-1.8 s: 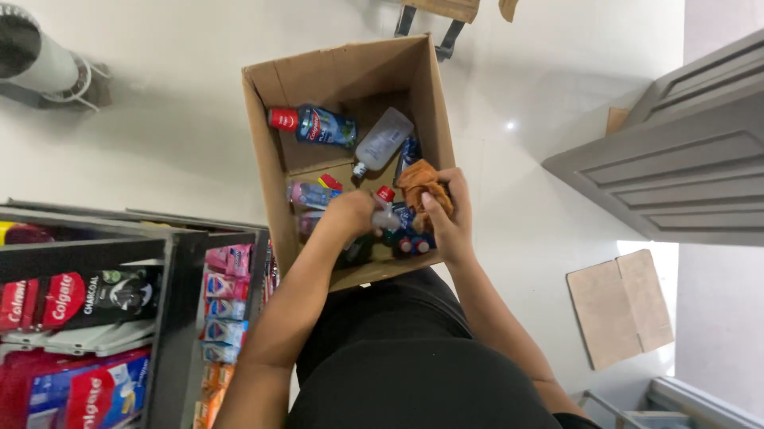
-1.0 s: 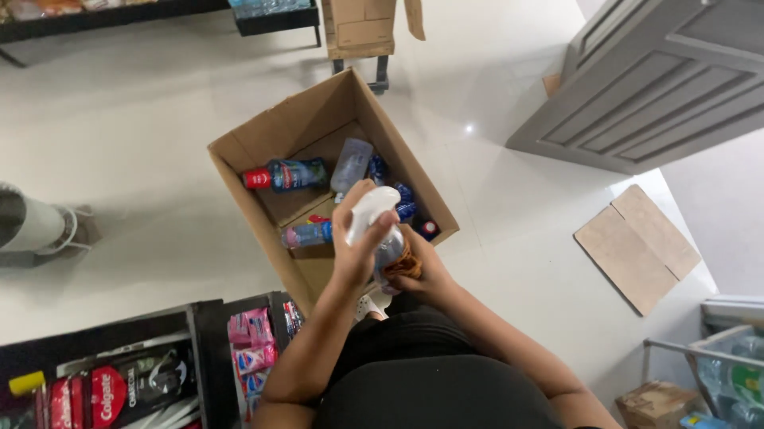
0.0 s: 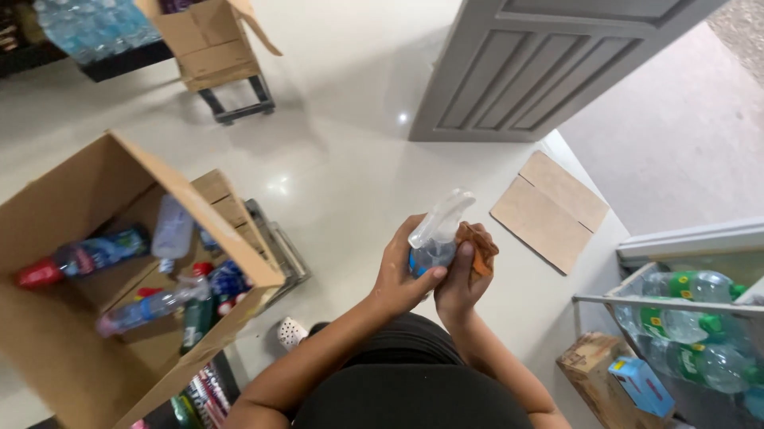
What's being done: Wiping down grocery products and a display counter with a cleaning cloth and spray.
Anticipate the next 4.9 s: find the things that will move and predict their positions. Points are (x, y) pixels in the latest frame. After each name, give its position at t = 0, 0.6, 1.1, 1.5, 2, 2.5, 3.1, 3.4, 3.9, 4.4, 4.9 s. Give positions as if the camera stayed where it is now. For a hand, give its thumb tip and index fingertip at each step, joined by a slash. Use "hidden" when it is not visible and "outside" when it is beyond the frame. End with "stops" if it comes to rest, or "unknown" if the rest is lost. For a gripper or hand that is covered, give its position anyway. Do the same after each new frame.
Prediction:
orange cleaning cloth: (477, 249) (582, 190) (613, 89) (640, 62) (706, 58) outside (652, 69) (655, 89) (599, 176) (498, 426) outside
clear spray bottle with white trigger: (434, 242) (562, 187) (604, 98) (609, 67) (683, 39) outside (714, 23) (730, 53) (678, 207) (580, 371) outside
left hand: (445, 268)/(432, 216) (554, 197)/(557, 180) (611, 88)/(608, 77) (608, 48)/(600, 93) (695, 12)/(672, 44) (716, 8)/(705, 6) outside/(703, 26) (759, 5)/(751, 60) (663, 200)/(636, 234) (577, 365)/(561, 395) outside
right hand: (468, 244)/(456, 231) (541, 202)/(599, 177) (602, 101)/(631, 95) (647, 64)/(641, 62) (698, 50)/(699, 55) (758, 3)/(753, 11) (633, 54)/(643, 53) (644, 67)/(681, 94) (598, 176)/(612, 173) (480, 428)/outside outside

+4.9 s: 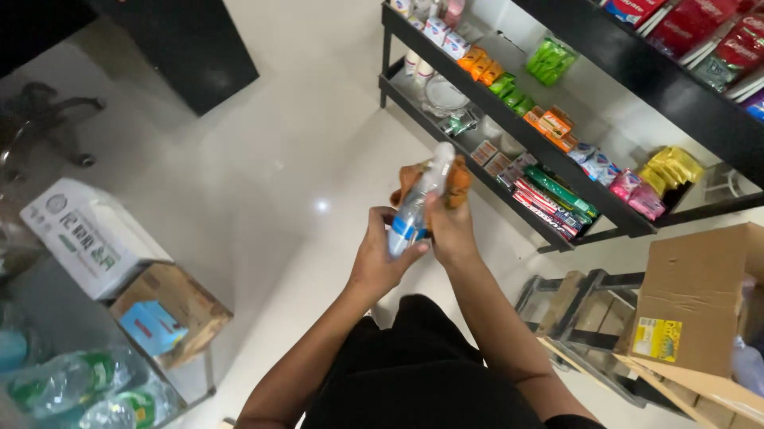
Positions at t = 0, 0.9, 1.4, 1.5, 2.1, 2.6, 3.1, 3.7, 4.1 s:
orange cleaning cloth: (439, 181) outside outside outside outside outside outside outside outside
clear spray bottle with white trigger: (414, 212) outside outside outside outside outside outside stops
left hand: (422, 242)/(397, 215) outside outside outside outside outside outside outside outside
right hand: (429, 192)/(421, 175) outside outside outside outside outside outside outside outside

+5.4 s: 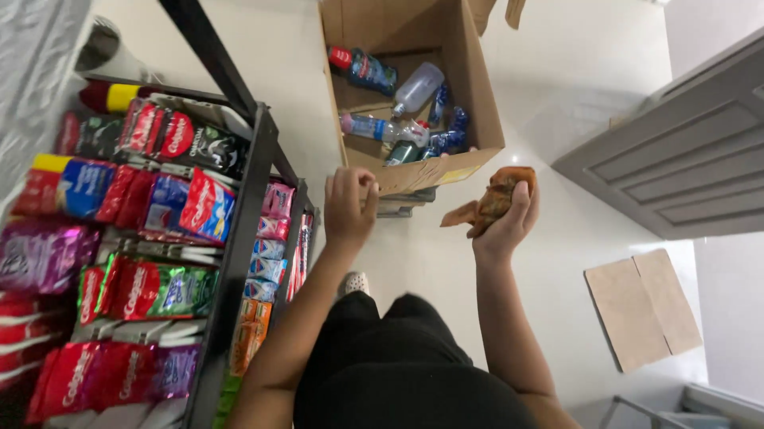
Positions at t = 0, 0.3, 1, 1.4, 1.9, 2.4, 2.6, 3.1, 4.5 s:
orange cleaning cloth: (497, 200) (492, 146) (459, 65) (486, 89) (572, 123) (567, 253) (567, 333) (615, 400) outside
clear spray bottle with white trigger: (380, 129) (380, 129) (403, 133) (442, 155) (490, 191) (516, 282) (531, 291) outside outside
left hand: (377, 184)/(368, 180) (390, 143)/(387, 135) (408, 144)/(403, 127) (456, 120)/(461, 130) (481, 209)/(479, 177) (512, 271)/(511, 258) (514, 286)/(525, 287) outside/(547, 412) outside
right hand: (524, 185)/(507, 178) (517, 130)/(504, 125) (470, 52)/(462, 48) (485, 86)/(482, 79) (530, 184)/(531, 161) (536, 284)/(557, 241) (540, 350)/(551, 328) (611, 402)/(607, 372) outside

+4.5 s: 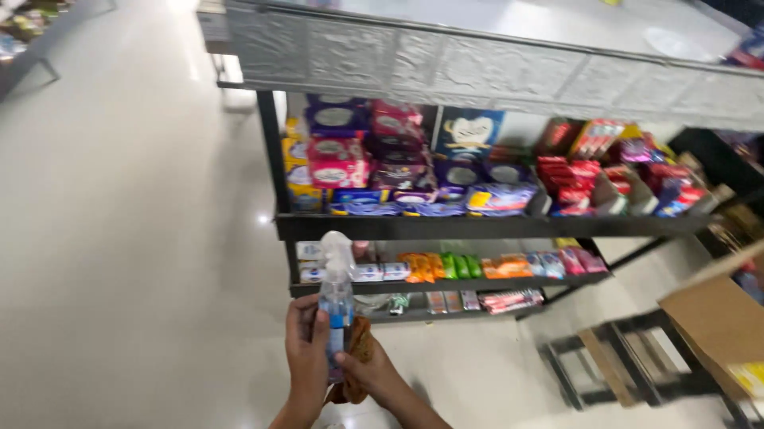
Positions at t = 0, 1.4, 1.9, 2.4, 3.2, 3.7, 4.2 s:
orange cleaning cloth: (355, 355) (319, 238) (368, 192) (308, 307) (429, 256) (331, 297) (307, 271)
clear spray bottle with white trigger: (337, 310) (313, 306) (333, 286) (253, 232) (387, 280) (331, 260) (253, 295)
left hand: (322, 309)/(323, 300) (320, 318)/(312, 311) (340, 308)/(316, 287) (258, 246)/(261, 228) (370, 286)/(377, 276) (312, 284)/(341, 258) (242, 312)/(247, 295)
right hand: (342, 348)/(341, 328) (309, 210)/(302, 215) (349, 191)/(338, 199) (290, 330)/(314, 271) (422, 265)/(438, 242) (331, 312)/(325, 270) (301, 289)/(301, 254)

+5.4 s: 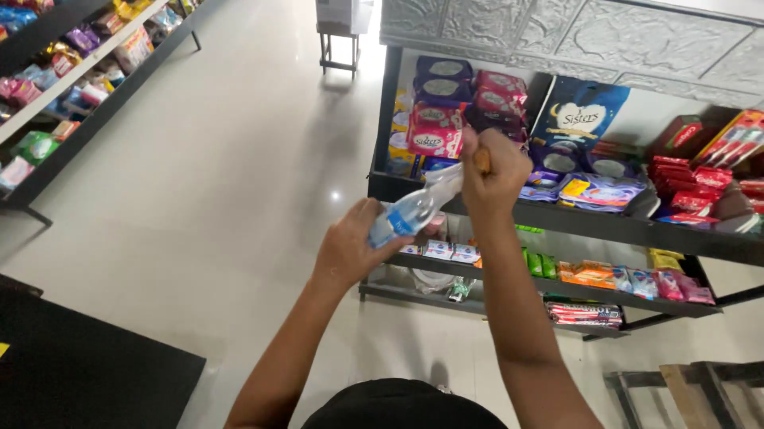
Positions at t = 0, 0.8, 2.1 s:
orange cleaning cloth: (481, 160) (561, 33) (604, 179)
clear spray bottle with white trigger: (409, 214) outside outside
left hand: (411, 237)/(380, 213) (477, 26)/outside (544, 175)/(550, 146)
right hand: (470, 132)/(481, 146) outside (604, 159)/(608, 159)

